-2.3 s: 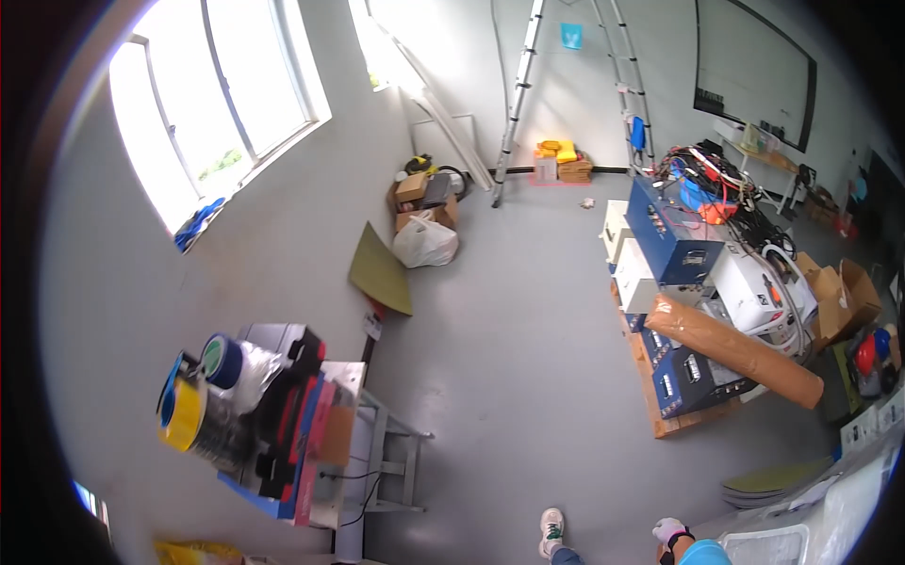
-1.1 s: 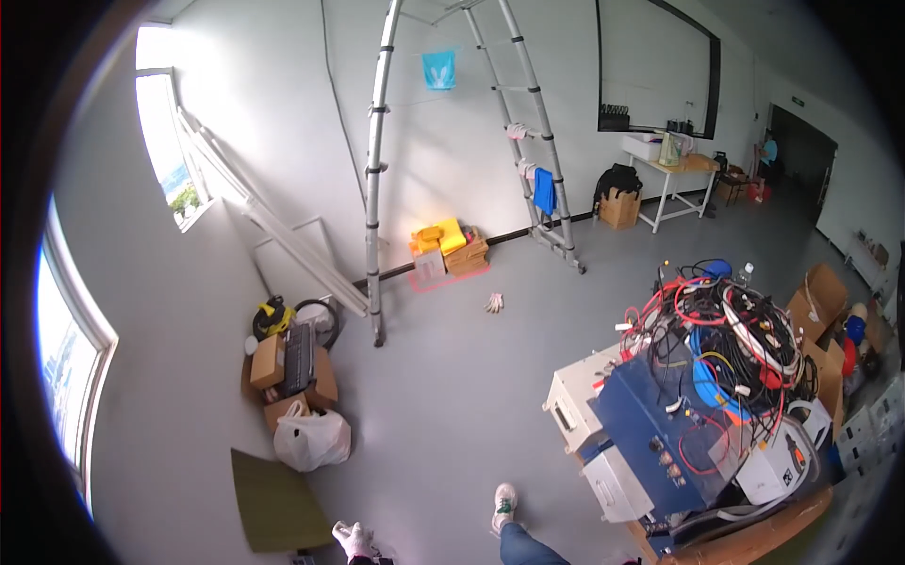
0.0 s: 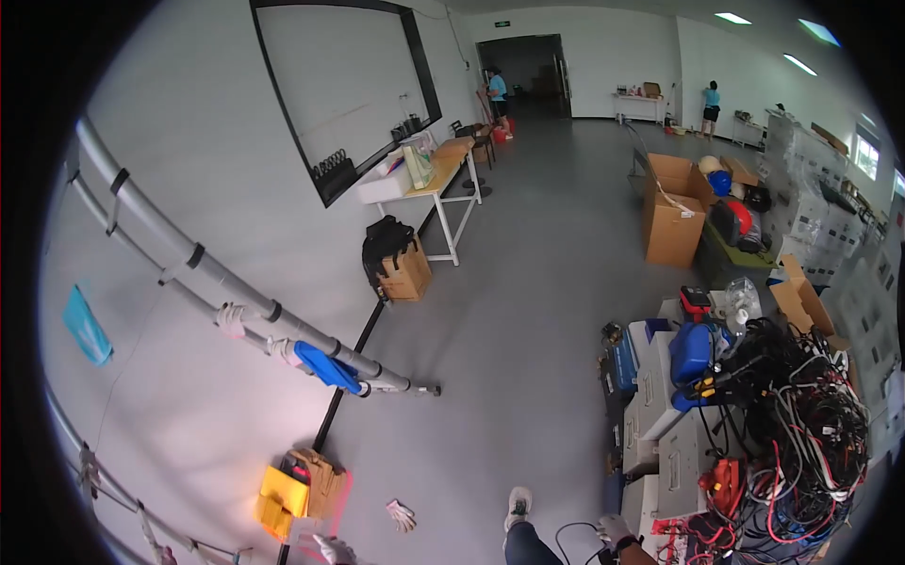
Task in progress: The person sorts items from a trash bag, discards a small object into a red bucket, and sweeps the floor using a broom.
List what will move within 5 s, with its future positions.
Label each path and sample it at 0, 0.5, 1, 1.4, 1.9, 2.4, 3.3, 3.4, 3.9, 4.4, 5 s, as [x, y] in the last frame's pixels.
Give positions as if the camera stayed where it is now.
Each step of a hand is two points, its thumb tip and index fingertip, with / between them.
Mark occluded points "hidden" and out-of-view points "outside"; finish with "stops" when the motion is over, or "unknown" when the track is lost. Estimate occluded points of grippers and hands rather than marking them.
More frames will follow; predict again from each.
crumpled clear plastic scrap: hidden hidden hidden [500, 230] [459, 238] [534, 175] [511, 134] [512, 131] [519, 140] [512, 129] hidden
left hand: [315, 531]/[331, 533] [386, 437]/[381, 437] [432, 306]/[425, 306] [494, 219]/[493, 214] [448, 228]/[442, 230] [524, 170]/[522, 170] [505, 132]/[507, 132] [510, 130]/[511, 131] [516, 140]/[512, 140] [512, 128]/[508, 130] [531, 122]/[528, 124]
right hand: [600, 519]/[600, 518] [613, 396]/[610, 400] [631, 351]/[630, 354] [636, 272]/[637, 275] [620, 161]/[623, 165] [635, 186]/[636, 188] [592, 148]/[594, 150] [590, 145]/[591, 148] [550, 116]/[550, 117] [535, 123]/[535, 125] [516, 135]/[516, 136]

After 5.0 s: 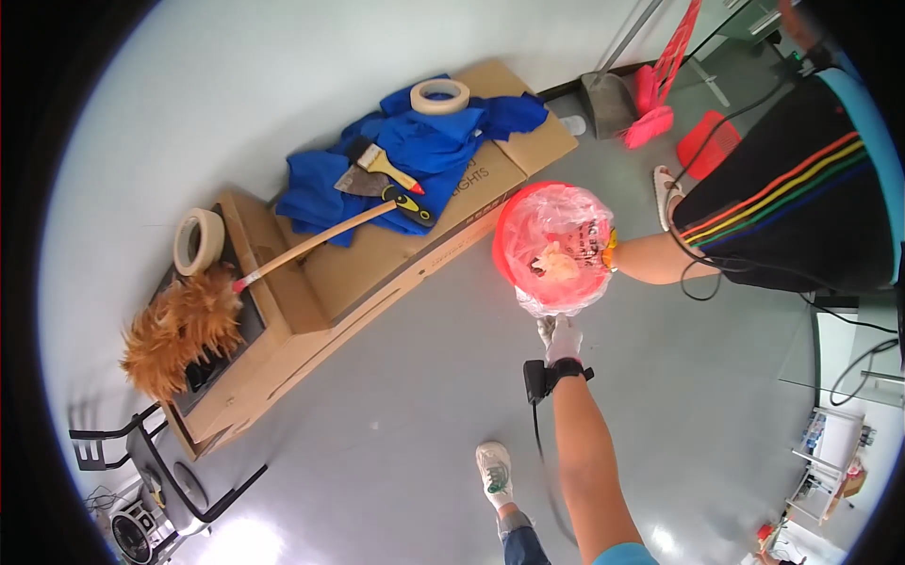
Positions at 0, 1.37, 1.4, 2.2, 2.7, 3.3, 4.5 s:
red wastebasket with plastic liner: [552, 247] outside outside outside outside outside outside
clear plastic bag with yellow smiley: [561, 249] outside outside hidden hidden hidden outside
right hand: [558, 313]/[553, 312] outside outside outside outside outside outside

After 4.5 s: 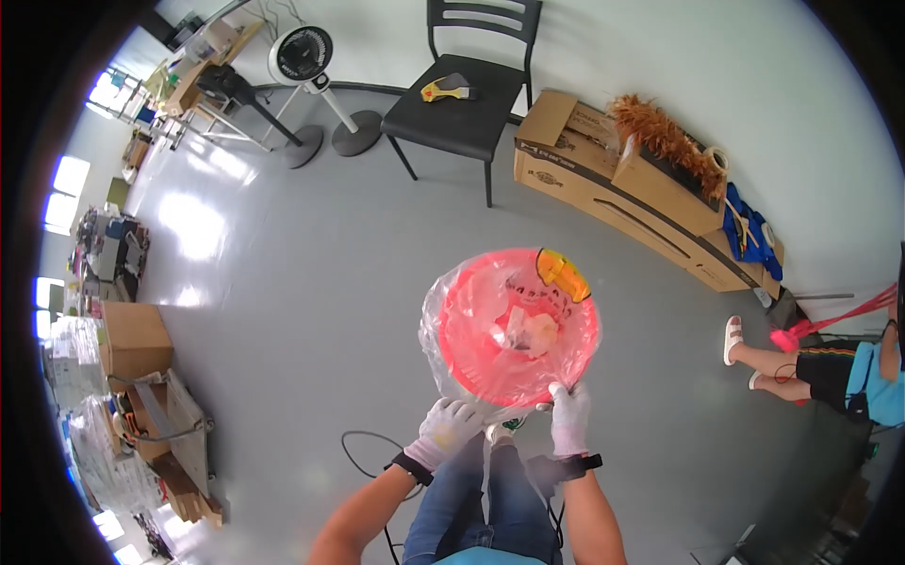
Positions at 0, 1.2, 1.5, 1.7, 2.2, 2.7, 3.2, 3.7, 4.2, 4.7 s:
red wastebasket with plastic liner: [516, 329] [465, 393] [474, 370] [471, 383] [474, 381] [477, 375] [450, 286] [414, 244] [429, 222] [702, 280]
clear plastic bag with yellow smiley: [512, 332] [463, 391] [474, 367] [473, 377] [475, 377] [478, 373] [449, 283] [415, 241] [430, 221] [712, 277]
left hand: [476, 428]/[475, 423] [491, 376]/[486, 348] [502, 399]/[495, 357] [496, 366]/[477, 346] [472, 364]/[476, 354] [510, 381]/[507, 370] [395, 351]/[381, 337] [387, 277]/[388, 271] [416, 254]/[414, 256] [374, 318]/[370, 311]
right hand: [556, 386]/[556, 382] [529, 439]/[531, 435] [539, 419]/[540, 417] [536, 430]/[540, 425] [543, 423]/[544, 418] [546, 413]/[545, 409] [496, 325]/[500, 326] [451, 276]/[462, 275] [569, 430]/[574, 434] [561, 525]/[568, 518]

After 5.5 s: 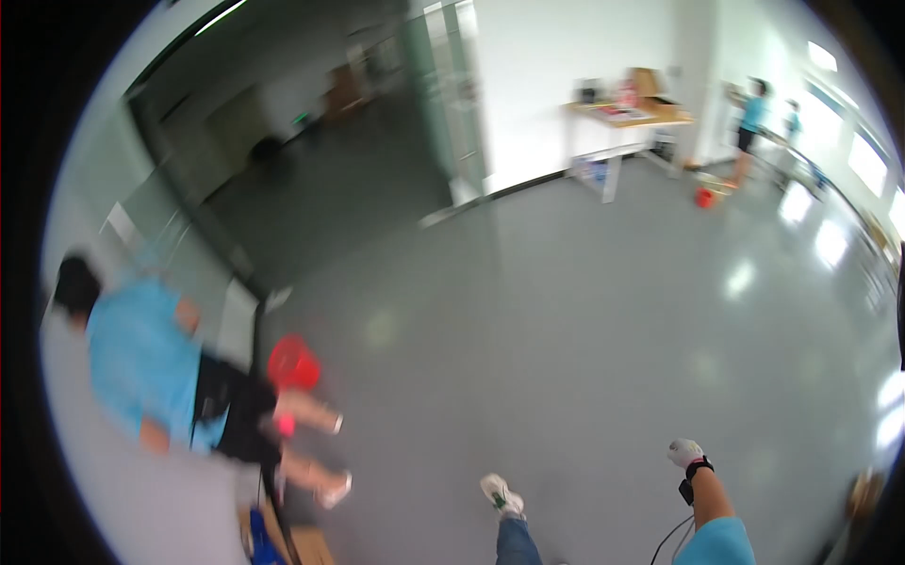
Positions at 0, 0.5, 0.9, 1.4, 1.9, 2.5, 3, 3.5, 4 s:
red broom with pink bristles: [276, 404] [276, 404] [276, 404] [276, 404] [276, 404] [276, 404] [265, 416] [238, 411] [215, 393]
left hand: outside [398, 359]/[394, 359] [339, 379]/[339, 386] [282, 377]/[283, 383] [247, 366]/[251, 367] [222, 373]/[225, 379] [178, 420]/[177, 435] [181, 343]/[177, 346] [194, 408]/[189, 411]
right hand: [666, 453]/[669, 450] [604, 400]/[606, 401] [518, 253]/[517, 258] [389, 245]/[389, 244] [326, 242]/[326, 242] [288, 258]/[290, 260] [259, 281]/[264, 281] [183, 314]/[178, 317] [158, 266]/[165, 270]

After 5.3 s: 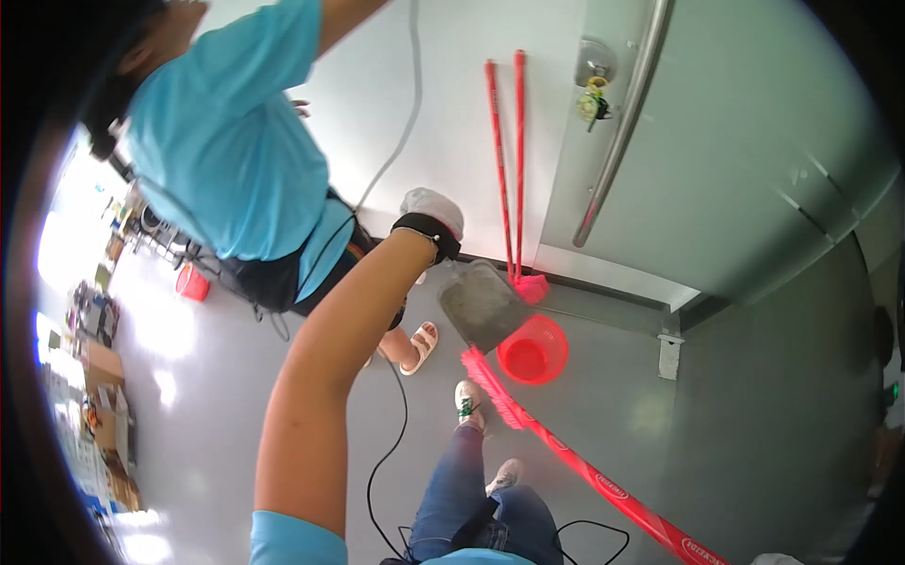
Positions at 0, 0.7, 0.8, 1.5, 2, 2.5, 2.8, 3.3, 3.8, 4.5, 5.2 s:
empty red plastic wastebasket: [533, 349] [533, 349] [533, 349] [533, 349] [533, 349] [533, 349] [533, 349] [533, 349] [533, 349] [558, 420] outside
red broom with pink bristles: [492, 387] [510, 507] [499, 506] [544, 502] [625, 426] [630, 424] [632, 423] [630, 421] [628, 418] [604, 387] [583, 556]
pair of red brooms with pink bristles: [527, 288] [527, 288] [527, 288] [527, 288] [527, 288] [527, 288] [521, 302] [516, 290] [501, 320] [509, 392] [496, 523]
gray long-handled dustpan: [484, 304] [412, 449] [383, 461] [322, 520] stops
left hand: [440, 234]/[434, 236] [285, 499]/[287, 495] [289, 526]/[291, 524] [299, 536]/[300, 543] [382, 448]/[380, 439] [508, 187]/[466, 178] [517, 167]/[479, 168] [484, 170]/[481, 176] [471, 229]/[470, 227] [513, 298]/[512, 297] [605, 553]/[606, 549]

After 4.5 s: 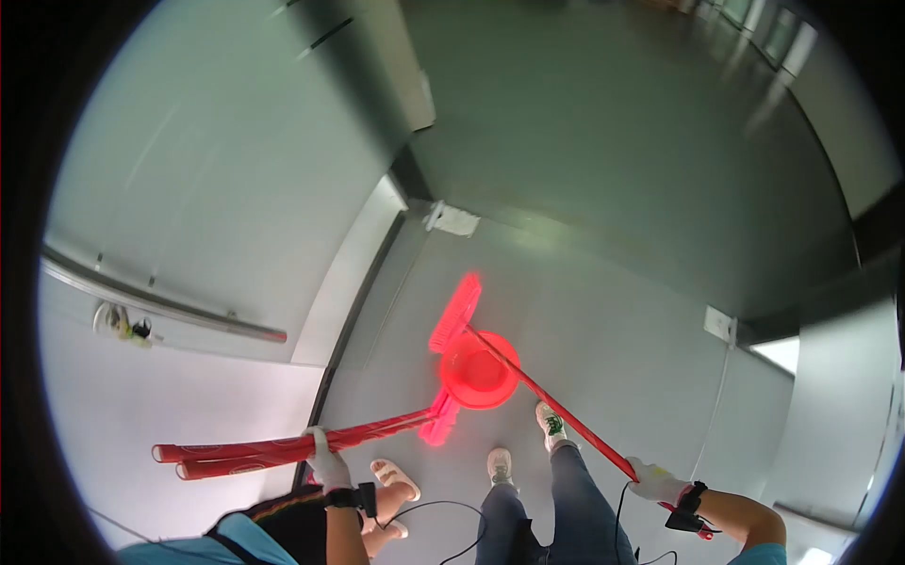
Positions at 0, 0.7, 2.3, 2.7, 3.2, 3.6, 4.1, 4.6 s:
empty red plastic wastebasket: [479, 370] [642, 410] [650, 422] [669, 438] [715, 464] [713, 480] stops
red broom with pink bristles: [455, 312] [711, 378] [681, 398] [692, 460] [737, 530] outside outside outside
pair of red brooms with pink bristles: [441, 415] [578, 442] [573, 370] [566, 367] [610, 381] [618, 400] [631, 381] [656, 409]
left hand: [318, 431]/[319, 431] [623, 387]/[619, 384] [690, 277]/[684, 274] [709, 284]/[700, 279] [773, 332]/[765, 329] [797, 326]/[789, 321] [795, 302]/[781, 297] [809, 335]/[805, 331]
right hand: [632, 484]/[629, 463] outside outside outside outside unknown

